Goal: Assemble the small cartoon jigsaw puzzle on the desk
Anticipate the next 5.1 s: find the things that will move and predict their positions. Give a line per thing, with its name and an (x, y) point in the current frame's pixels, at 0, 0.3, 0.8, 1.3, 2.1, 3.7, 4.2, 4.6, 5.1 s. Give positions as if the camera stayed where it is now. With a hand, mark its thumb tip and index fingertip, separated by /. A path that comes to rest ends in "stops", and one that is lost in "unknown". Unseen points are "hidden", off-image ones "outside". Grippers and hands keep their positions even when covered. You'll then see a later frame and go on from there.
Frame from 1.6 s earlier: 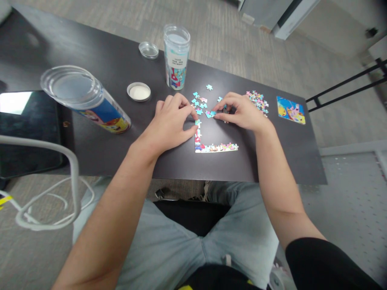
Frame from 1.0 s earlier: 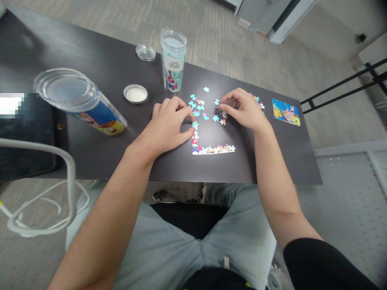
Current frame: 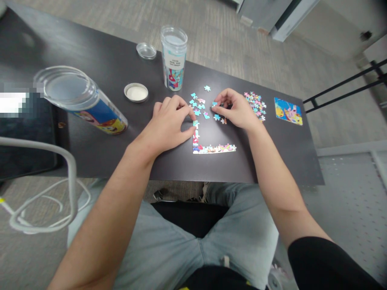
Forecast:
light turquoise puzzle piece: (215, 105) (203, 123) (200, 125) stops
turquoise puzzle piece: (216, 117) hidden hidden hidden hidden (205, 123) stops
right hand: (209, 111)/(215, 104) (200, 122)/(207, 119) (200, 123)/(204, 123) (200, 124)/(200, 122) (200, 119)/(204, 118) (206, 127)/(205, 122) stops

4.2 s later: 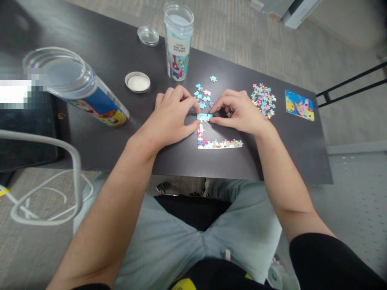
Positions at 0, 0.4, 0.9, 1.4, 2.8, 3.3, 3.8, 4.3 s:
turquoise puzzle piece: hidden hidden hidden hidden hidden (220, 101) (218, 108) (214, 115)
left hand: (194, 121)/(197, 115) (195, 121)/(197, 115) (195, 121)/(197, 115) (194, 122)/(196, 115) (190, 111)/(191, 102) (190, 112)/(190, 101) (195, 114)/(197, 99) (201, 122)/(206, 119)
right hand: (209, 121)/(209, 115) (209, 121)/(208, 117) (209, 119)/(211, 116) (216, 107)/(216, 108) (207, 97)/(201, 90) (224, 104)/(220, 100) (219, 113)/(218, 109) (216, 120)/(216, 115)

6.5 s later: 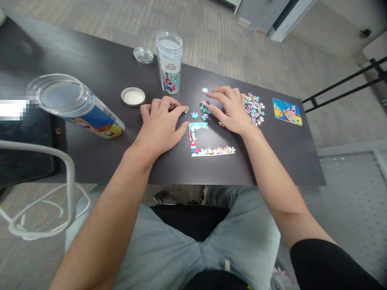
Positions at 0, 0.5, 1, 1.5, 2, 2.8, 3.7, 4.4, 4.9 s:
pale blue puzzle piece: (204, 90) (204, 90) (204, 90) (204, 90) (204, 90) (204, 90) (212, 103) (211, 125) (210, 127)
right hand: (205, 107)/(202, 97) (221, 93)/(211, 94) (221, 121)/(225, 115) (213, 123)/(218, 120) (220, 113)/(218, 115) (209, 113)/(208, 109) (211, 107)/(211, 102) (208, 125)/(211, 122) (207, 128)/(209, 123)

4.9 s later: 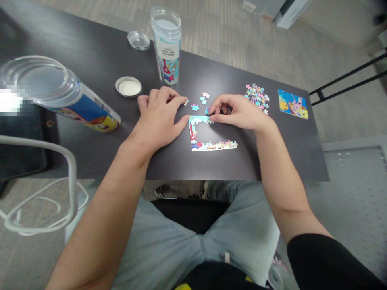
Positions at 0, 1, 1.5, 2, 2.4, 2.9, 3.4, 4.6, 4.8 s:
bright blue puzzle piece: hidden hidden hidden (213, 102) (217, 115) (217, 120) stops
left hand: (185, 115)/(188, 103) (190, 119)/(190, 102) (190, 118)/(189, 102) (194, 125)/(191, 103) (190, 124)/(186, 101) (188, 117)/(190, 102) stops

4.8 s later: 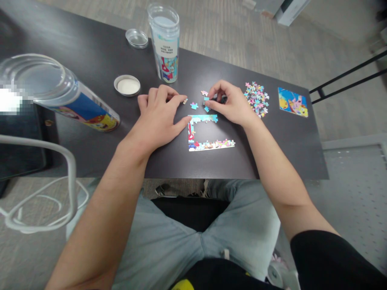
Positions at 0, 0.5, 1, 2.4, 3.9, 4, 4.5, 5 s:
turquoise puzzle piece: (221, 98) (221, 98) (221, 98) (223, 110) (220, 117) (220, 117) (220, 117) hidden
turquoise puzzle piece: (206, 100) (216, 105) (216, 104) (216, 104) (218, 106) (225, 108) (224, 117) (224, 118)
right hand: (200, 105)/(206, 99) (213, 103)/(220, 99) (224, 118)/(224, 101) (217, 116)/(223, 109) (212, 110)/(222, 104) (217, 111)/(229, 104) (217, 121)/(227, 113) (215, 117)/(226, 111)

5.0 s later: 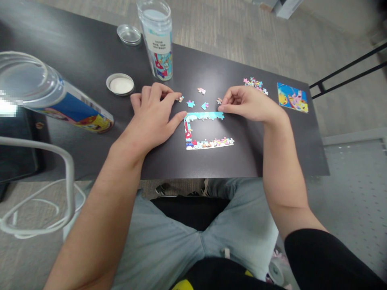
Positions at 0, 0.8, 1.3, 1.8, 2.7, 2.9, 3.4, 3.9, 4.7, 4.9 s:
partly assembled puzzle border: (202, 131) (194, 132) stops
blue and pink corner piece: (204, 106) (205, 105) (222, 109) (222, 115) (222, 115) (222, 115) (222, 115) (222, 115) (222, 115) hidden
blue puzzle piece with purple tab: (190, 103) (190, 103) (190, 103) (190, 103) (188, 102) (196, 106) (195, 104) (199, 104) (220, 112) (218, 117)
left hand: (185, 113)/(184, 98) (192, 123)/(177, 98) (180, 112)/(176, 96) (180, 108)/(178, 96) (186, 117)/(191, 102) (193, 122)/(194, 105) (193, 122)/(190, 100) (193, 125)/(191, 101) (196, 125)/(199, 118) (197, 126)/(199, 116)
right hand: (212, 115)/(224, 109) (198, 110)/(211, 107) (215, 111)/(222, 105) (215, 120)/(225, 111) (218, 101)/(221, 98) (199, 105)/(200, 99) (200, 106)/(195, 103) (199, 107)/(202, 105) (215, 116)/(222, 112) (212, 121)/(219, 116)

